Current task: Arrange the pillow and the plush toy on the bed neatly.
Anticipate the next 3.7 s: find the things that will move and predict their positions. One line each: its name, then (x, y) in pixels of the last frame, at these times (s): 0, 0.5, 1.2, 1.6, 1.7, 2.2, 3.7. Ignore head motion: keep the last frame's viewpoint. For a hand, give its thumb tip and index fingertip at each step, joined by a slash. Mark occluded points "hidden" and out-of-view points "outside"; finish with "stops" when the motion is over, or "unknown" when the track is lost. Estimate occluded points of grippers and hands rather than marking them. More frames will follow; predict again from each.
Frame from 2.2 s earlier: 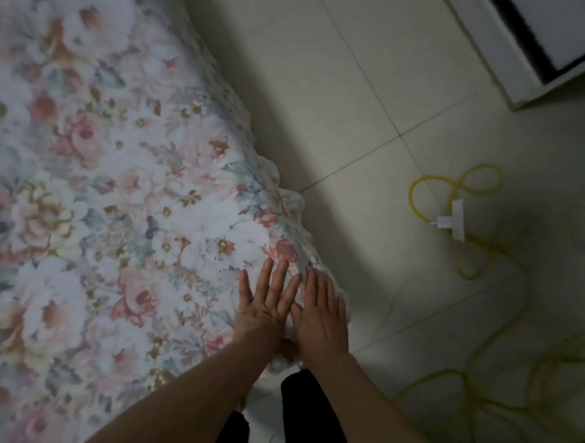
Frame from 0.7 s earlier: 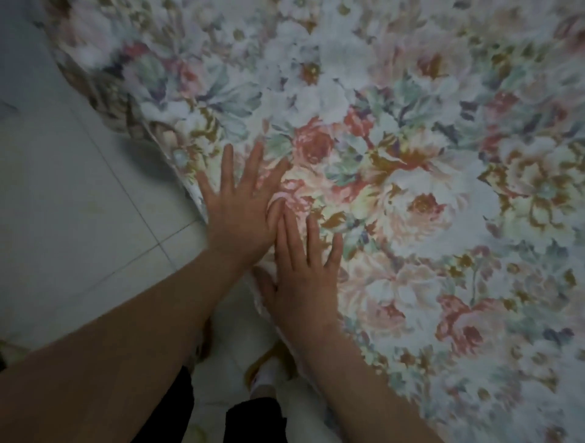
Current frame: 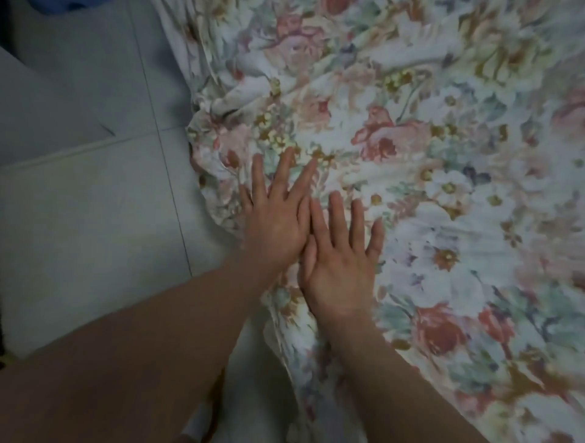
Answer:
floral bedspread: (411, 192) (411, 192) (387, 117) (370, 96) (366, 88) (339, 63) (418, 50)
left hand: (304, 196)/(308, 165) (304, 199)/(310, 167) (241, 30)/(224, 8) (192, 7)/(180, 35) (175, 16)/(172, 34) outside unknown
right hand: (313, 242)/(320, 205) (312, 233)/(318, 201) (268, 42)/(270, 16) (235, 37)/(232, 29) (229, 26)/(226, 22) (174, 35)/(190, 6) outside

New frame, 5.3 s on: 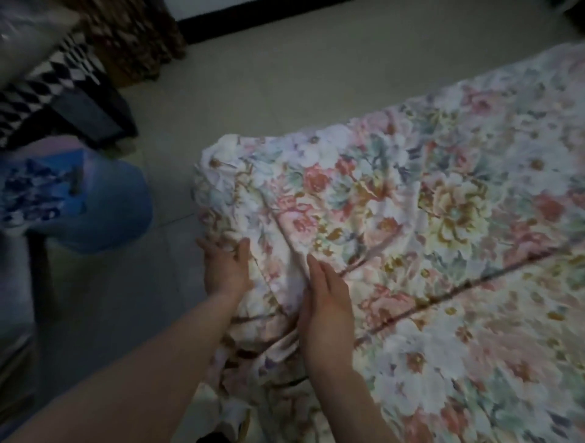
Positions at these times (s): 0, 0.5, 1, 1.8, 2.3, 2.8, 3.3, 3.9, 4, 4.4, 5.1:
floral bedspread: (411, 265) (380, 206) (369, 165) (282, 100) (282, 100) (315, 145) (370, 148) (279, 166) (316, 164) outside outside
gray rabbit-print bed sheet: hidden hidden (218, 188) (200, 193) (240, 225) (234, 223) outside stops
left hand: (240, 238)/(199, 241) (180, 216)/(189, 222) (210, 206)/(207, 206) (156, 141)/(163, 149) (189, 181)/(195, 192) (194, 176)/(199, 187) (279, 198)/(267, 183) (179, 149)/(177, 153) (195, 177)/(192, 171) (186, 165)/(188, 143) (152, 68)/(178, 24)
right hand: (305, 291)/(309, 256) (286, 191)/(285, 163) (234, 186)/(233, 176) (168, 121)/(189, 138) (185, 152)/(190, 146) (256, 166)/(257, 160) (261, 161)/(254, 143) (155, 103)/(160, 86) (183, 130)/(185, 116) (194, 134)/(195, 116) outside

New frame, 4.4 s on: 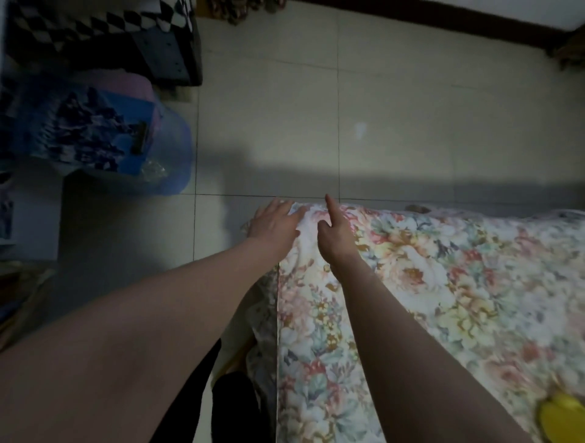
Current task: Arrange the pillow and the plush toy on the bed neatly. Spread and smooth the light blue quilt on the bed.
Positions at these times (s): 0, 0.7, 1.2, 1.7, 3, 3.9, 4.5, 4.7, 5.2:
left hand: (296, 226)/(302, 200) (448, 376)/(465, 315) outside outside outside outside outside outside outside
right hand: (327, 220)/(329, 193) outside outside outside unknown

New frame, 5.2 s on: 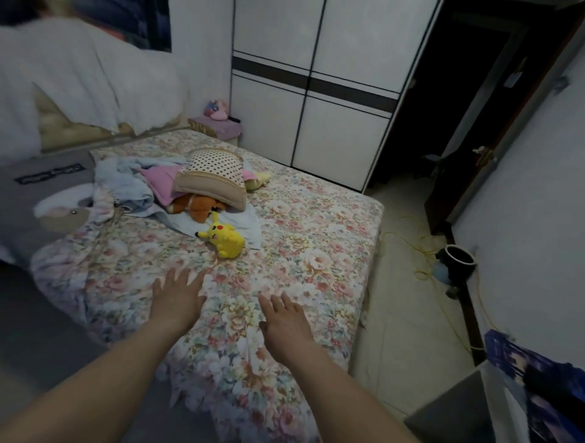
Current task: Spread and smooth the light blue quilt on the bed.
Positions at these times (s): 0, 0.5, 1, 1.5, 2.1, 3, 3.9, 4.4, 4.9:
left hand: (207, 289)/(202, 264) (162, 286)/(155, 259) (121, 269)/(118, 240) (77, 271)/(87, 241) (99, 268)/(108, 240) (58, 227)/(67, 207) (9, 182)/(13, 172) outside outside
right hand: (265, 318)/(263, 292) (218, 288)/(218, 264) (179, 268)/(183, 243) (130, 297)/(146, 266) (138, 284)/(153, 257) (93, 232)/(102, 216) (34, 185)/(38, 176) outside outside

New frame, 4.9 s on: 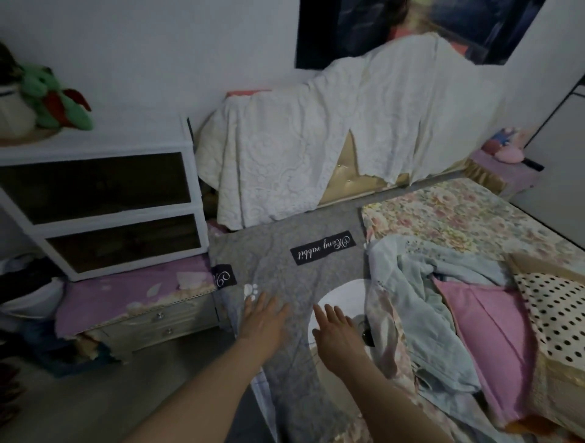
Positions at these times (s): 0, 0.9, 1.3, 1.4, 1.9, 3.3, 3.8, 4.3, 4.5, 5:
gray rabbit-print bed sheet: (297, 292) (297, 292) (297, 292) (297, 292) (297, 292) (277, 270) (295, 246) (292, 258) (289, 269) (290, 273)
left hand: (285, 323)/(289, 296) (235, 242)/(238, 225) (243, 246)/(241, 223) (248, 260)/(239, 234) (250, 265)/(232, 253) (241, 262)/(226, 253) (250, 239)/(248, 241) (246, 268)/(242, 250) (242, 279)/(229, 258) (240, 274)/(226, 268)
right hand: (316, 326)/(317, 300) (252, 243)/(256, 226) (247, 245)/(249, 232) (248, 255)/(248, 233) (236, 237)/(224, 237) (223, 239)/(216, 230) (246, 227)/(240, 233) (238, 238)/(240, 241) (226, 250)/(227, 251) (226, 259)/(228, 261)

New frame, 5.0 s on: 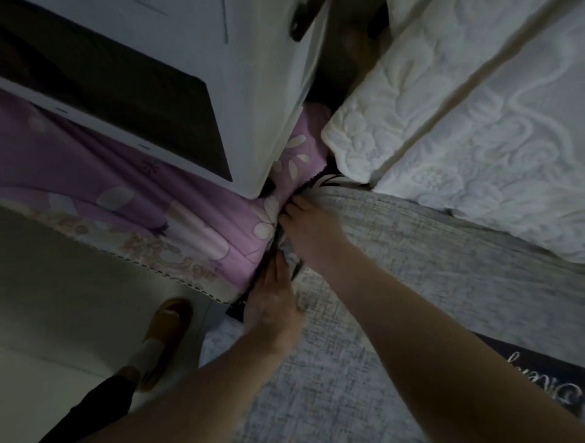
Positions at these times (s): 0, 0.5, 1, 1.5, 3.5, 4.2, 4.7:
gray rabbit-print bed sheet: (384, 329) (385, 321) (396, 330) (382, 354) (404, 325) (393, 331) (405, 335)
left hand: (288, 294)/(276, 252) (269, 306)/(268, 285) (209, 289)/(226, 276) (182, 303)/(197, 302) (240, 311)/(240, 307) (306, 315)/(296, 276) (333, 198)/(343, 172)
right hand: (288, 238)/(291, 237) (278, 259)/(278, 264) (245, 308)/(251, 300) (209, 322)/(207, 317) (271, 283)/(266, 262) (300, 231)/(301, 223) (392, 226)/(393, 189)

